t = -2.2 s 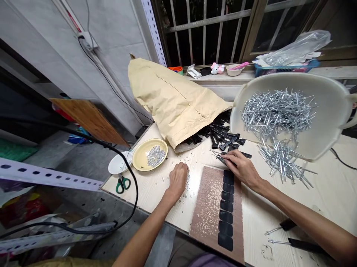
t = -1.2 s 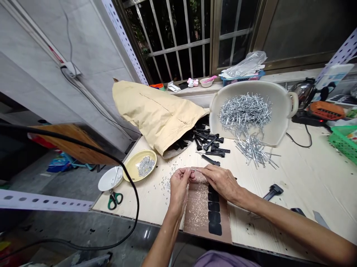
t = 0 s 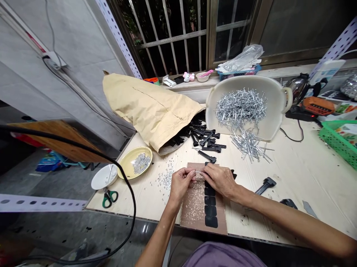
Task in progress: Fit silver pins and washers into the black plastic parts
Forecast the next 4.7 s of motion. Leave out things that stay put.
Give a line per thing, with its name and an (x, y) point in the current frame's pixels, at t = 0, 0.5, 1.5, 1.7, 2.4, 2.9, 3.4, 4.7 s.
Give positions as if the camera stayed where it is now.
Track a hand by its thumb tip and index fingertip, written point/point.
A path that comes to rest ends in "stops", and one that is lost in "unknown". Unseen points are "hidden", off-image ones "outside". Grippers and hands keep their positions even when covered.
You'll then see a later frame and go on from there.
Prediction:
black plastic part with pin: (205, 174) (209, 176) (225, 166) (224, 168) (227, 194) (226, 191) (254, 178) (260, 176)
black plastic part with pin: (207, 156) (207, 156) (207, 156) (207, 156) (207, 156) (207, 156) (207, 156) (197, 153)
left hand: (196, 171)/(195, 171) (200, 173)/(199, 173) (197, 173)/(193, 166) (197, 173)/(194, 166) (197, 174)/(194, 166) (197, 174)/(193, 166) (196, 174)/(193, 167) (171, 163)/(173, 165)
right hand: (202, 173)/(204, 175) (208, 174)/(207, 175) (221, 164)/(221, 167) (221, 174)/(221, 176) (221, 185)/(222, 186) (224, 192)/(223, 194) (236, 180)/(238, 179) (198, 156)/(195, 155)

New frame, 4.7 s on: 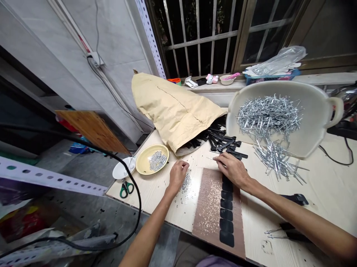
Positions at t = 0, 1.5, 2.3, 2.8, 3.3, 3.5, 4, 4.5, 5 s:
black plastic part with pin: (224, 161) (229, 179) (227, 182) (249, 190) (251, 219) (252, 189) (250, 199) (252, 221) (289, 215)
small silver washer: (186, 165) (206, 172) (211, 176) hidden hidden hidden hidden hidden hidden
left hand: (188, 165)/(189, 167) (207, 172)/(207, 171) (214, 177)/(213, 176) (219, 184)/(218, 179) (216, 183)/(215, 178) (216, 183)/(215, 178) (216, 183)/(215, 177) (216, 184)/(215, 178) (204, 180)/(205, 175)
right hand: (218, 162)/(214, 161) (216, 175)/(214, 174) (222, 180)/(219, 180) (244, 188)/(242, 187) (242, 208)/(241, 213) (243, 198)/(241, 202) (239, 202)/(242, 205) (244, 213)/(245, 218) (235, 161)/(234, 162)

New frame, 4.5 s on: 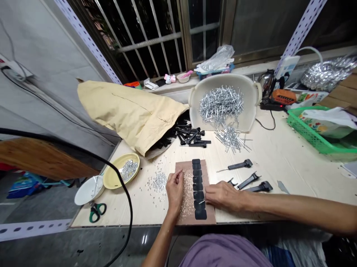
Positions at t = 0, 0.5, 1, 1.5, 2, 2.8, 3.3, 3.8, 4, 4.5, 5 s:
black plastic part with pin: (216, 193) (240, 178) stops
black plastic part with pin: (197, 145) (197, 145) (194, 144) (182, 156) (189, 166) (196, 167) (198, 169) (198, 171) (200, 171) (214, 170) (219, 194)
small silver washer: hidden hidden hidden (161, 166) (169, 167) (178, 169) (179, 168) (181, 169) (187, 171) hidden hidden
left hand: (183, 173)/(183, 169) (173, 174)/(174, 169) (159, 171)/(161, 172) (160, 164)/(161, 165) (167, 166)/(168, 166) (178, 169)/(179, 167) (179, 168)/(181, 166) (182, 170)/(183, 168) (187, 172)/(188, 170) (184, 171)/(178, 161) (184, 171)/(177, 162)
right hand: (208, 189)/(211, 193) (197, 149)/(198, 150) (187, 147)/(187, 148) (176, 158)/(171, 156) (179, 168)/(172, 165) (187, 169)/(188, 169) (187, 168)/(191, 172) (190, 170)/(192, 173) (194, 172)/(195, 174) (206, 177)/(207, 179) (205, 186)/(206, 189)

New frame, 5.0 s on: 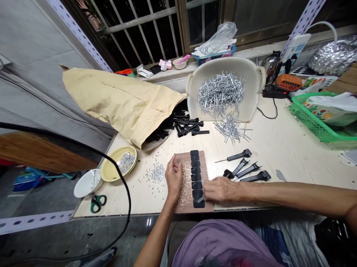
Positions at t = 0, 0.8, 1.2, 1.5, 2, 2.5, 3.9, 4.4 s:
black plastic part with pin: (239, 155) (239, 155) (251, 155) (260, 156) (340, 167) hidden hidden hidden
black plastic part with pin: (240, 167) (240, 167) (242, 166) (248, 164) (352, 180) hidden hidden hidden
black plastic part with pin: (216, 185) (234, 157) (244, 162) (250, 162) (350, 175) hidden hidden hidden
black plastic part with pin: (248, 171) (248, 171) (249, 169) (254, 169) (354, 191) hidden hidden hidden
black plastic part with pin: (257, 177) (257, 177) (257, 177) (260, 177) (356, 205) hidden hidden hidden
bunch of black plastic parts: hidden hidden hidden hidden hidden hidden (168, 140) (158, 144)
right hand: (203, 177)/(204, 180) (221, 162)/(219, 160) (243, 176)/(233, 164) (240, 168)/(235, 163) (332, 175)/(316, 154) (346, 191)/(342, 174) (187, 133)/(187, 134) (177, 137)/(175, 132)

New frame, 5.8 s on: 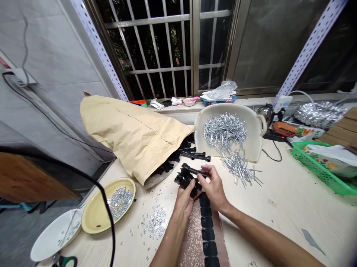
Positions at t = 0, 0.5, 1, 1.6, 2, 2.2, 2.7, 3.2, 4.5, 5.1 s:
bunch of black plastic parts: (187, 180) (193, 183) (205, 189) (211, 193) (216, 193) (219, 195) (223, 197) (227, 202) (226, 198) (238, 196)
silver pin: hidden hidden hidden (244, 177) (249, 185) (249, 187) hidden hidden hidden hidden
silver pin: hidden hidden hidden hidden (274, 208) (274, 208) (244, 195) (253, 184) hidden hidden
silver pin: hidden hidden hidden hidden hidden hidden hidden hidden (257, 171) (246, 183)
left hand: (196, 180)/(193, 177) (204, 185)/(200, 181) (220, 195)/(217, 194) (226, 200)/(222, 199) (230, 204)/(225, 198) (233, 206)/(228, 199) (240, 210)/(232, 202) (243, 215)/(239, 210) (242, 205)/(238, 199) (246, 210)/(238, 194)
right hand: (201, 173)/(202, 166) (220, 185)/(213, 184) (240, 178)/(238, 181) (246, 169)/(244, 167) (264, 177)/(262, 172) (256, 184)/(254, 179) (246, 192)/(245, 195) (263, 175)/(258, 156) (263, 174)/(258, 172) (247, 182)/(247, 167)

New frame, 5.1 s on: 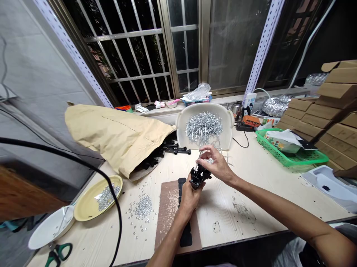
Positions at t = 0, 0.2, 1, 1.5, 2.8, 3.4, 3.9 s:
bunch of black plastic parts: (200, 174) (197, 176) (183, 173) (191, 171) hidden (184, 165) (190, 158)
silver pin: hidden hidden (219, 151) (191, 166) hidden hidden hidden
silver pin: hidden hidden hidden (232, 158) (200, 163) hidden hidden
left hand: (204, 183)/(201, 174) (202, 183)/(199, 174) (192, 178)/(193, 182) (199, 178)/(197, 178) unknown
right hand: (199, 160)/(200, 151) (196, 168)/(194, 161) (217, 152)/(217, 144) (194, 159)/(194, 153) (207, 161)/(205, 160) (197, 153)/(195, 138) (188, 162)/(188, 148)

